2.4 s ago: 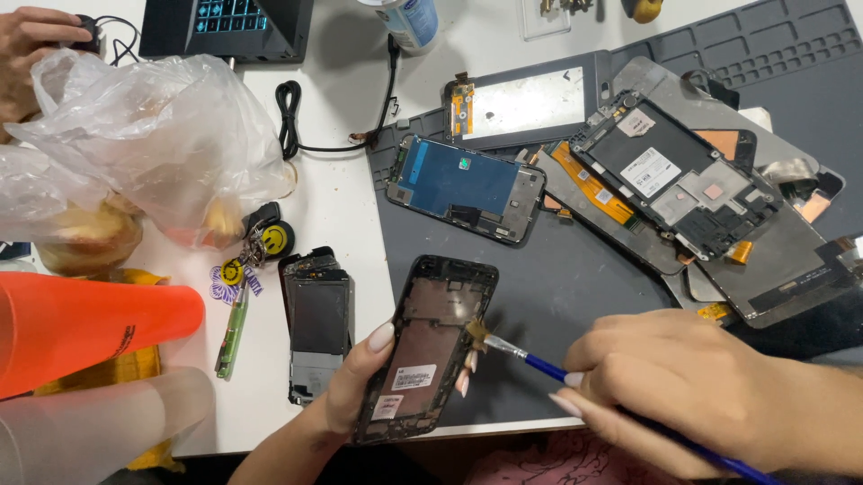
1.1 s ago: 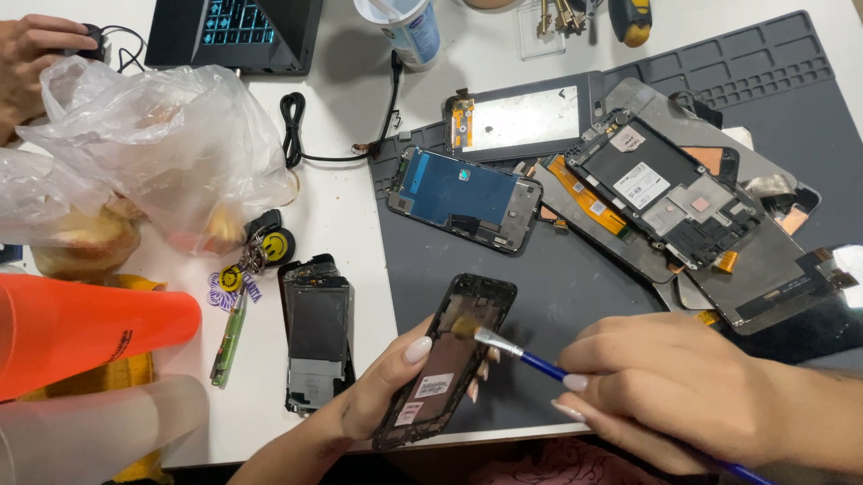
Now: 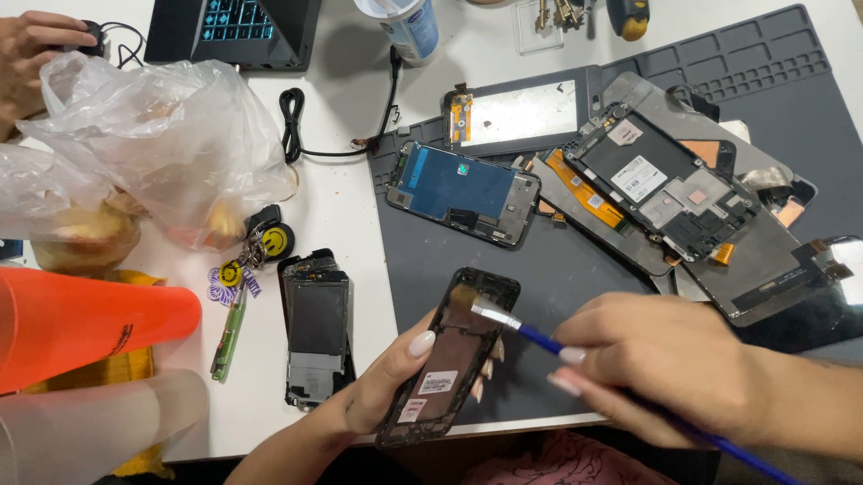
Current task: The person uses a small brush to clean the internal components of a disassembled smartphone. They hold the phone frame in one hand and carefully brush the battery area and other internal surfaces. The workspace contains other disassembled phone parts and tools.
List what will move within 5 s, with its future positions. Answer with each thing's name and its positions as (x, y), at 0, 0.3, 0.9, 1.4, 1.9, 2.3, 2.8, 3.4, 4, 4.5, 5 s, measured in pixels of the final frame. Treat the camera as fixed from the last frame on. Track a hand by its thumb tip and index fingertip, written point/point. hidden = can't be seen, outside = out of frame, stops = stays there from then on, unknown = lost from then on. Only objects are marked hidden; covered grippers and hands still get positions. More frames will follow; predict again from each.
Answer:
small blue-handled brush: (631, 391) (616, 400) (617, 393) (632, 391) (639, 379) (639, 390) (639, 377) (634, 383) (619, 399) (626, 407) (619, 414)
left hand: (429, 337)/(488, 317) (425, 329)/(480, 317) (423, 329)/(476, 312) (417, 330)/(471, 301) (410, 325)/(473, 309) (414, 331)/(469, 309) (422, 333)/(481, 308) (432, 337)/(490, 310) (433, 338)/(490, 309) (433, 338)/(491, 306) (433, 323)/(476, 284)
right hand: (563, 380)/(571, 373) (565, 380)/(620, 391) (565, 388)/(582, 387) (569, 374)/(585, 378) (580, 353)/(616, 365) (569, 370)/(594, 383) (574, 356)/(586, 364) (571, 373)/(574, 362) (555, 393)/(571, 389) (557, 393)/(570, 391) (554, 414)/(565, 404)

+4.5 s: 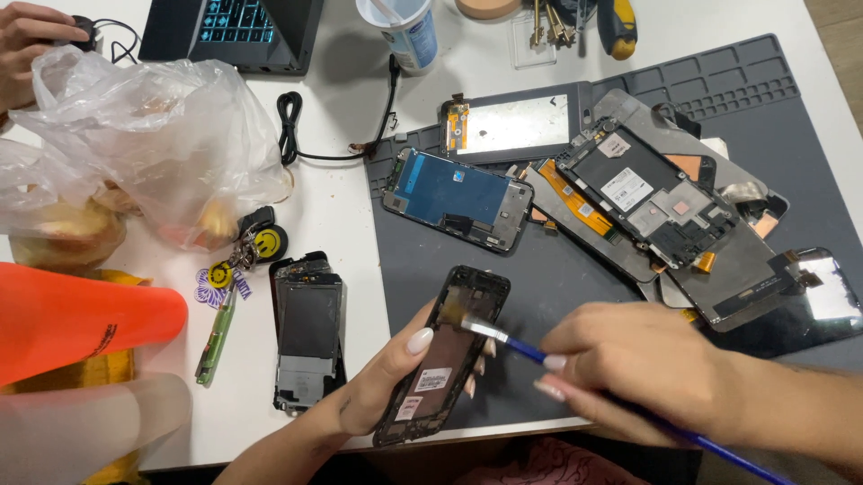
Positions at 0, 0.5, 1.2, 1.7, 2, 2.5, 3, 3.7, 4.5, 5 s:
black phone frame with white stickers: (444, 356) (443, 354) (438, 332) (438, 328) (434, 341) (433, 350) (429, 348) (429, 356) (433, 354) (436, 354)
small blue-handled brush: (614, 397) (607, 402) (645, 388) (645, 404) (653, 402) (623, 396) (661, 377) (633, 359) (647, 362) (634, 379)
left hand: (427, 335)/(482, 307) (426, 322)/(467, 286) (413, 312)/(460, 292) (411, 302)/(464, 290) (420, 313)/(473, 286) (423, 324)/(477, 290) (411, 327)/(473, 295) (415, 335)/(478, 305) (421, 334)/(480, 296) (424, 330)/(481, 301)
right hand: (548, 385)/(560, 384) (546, 403)/(557, 394) (562, 367)/(584, 367) (566, 379)/(599, 382) (560, 377)/(568, 373) (553, 374)/(569, 376) (569, 349)/(566, 338) (565, 350)/(569, 337) (572, 348)/(580, 338) (562, 371)/(563, 361)

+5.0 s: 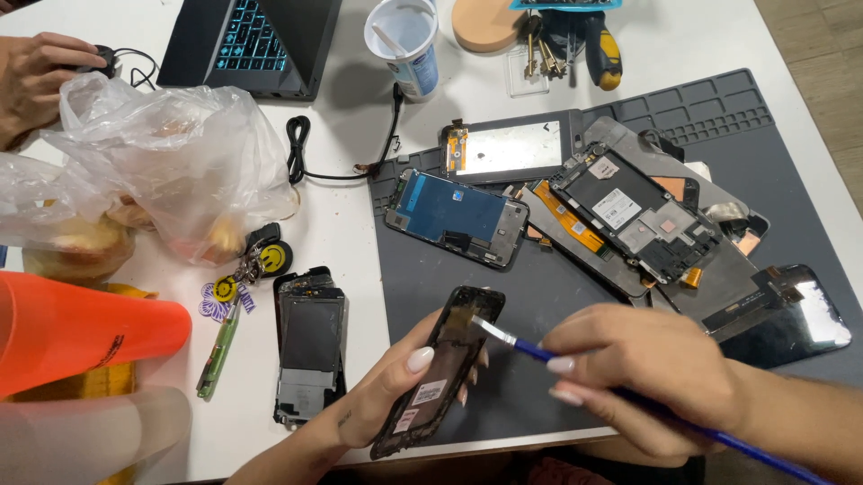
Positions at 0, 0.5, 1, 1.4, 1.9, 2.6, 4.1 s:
black phone frame with white stickers: (440, 372) (442, 373) (441, 382) (436, 376) (439, 373) (434, 360) (421, 354)
small blue-handled brush: (631, 396) (612, 418) (633, 383) (591, 432) (597, 429) (592, 415) (612, 381)
left hand: (429, 348)/(483, 320) (433, 352)/(487, 317) (443, 372)/(479, 305) (431, 362)/(476, 300) (428, 358)/(477, 301) (417, 340)/(468, 310) (392, 336)/(450, 300)
right hand: (562, 388)/(563, 379) (555, 413)/(551, 405) (585, 370)/(597, 368) (548, 441)/(548, 428) (547, 431)/(537, 419) (526, 409)/(530, 393) (552, 362)/(552, 356)

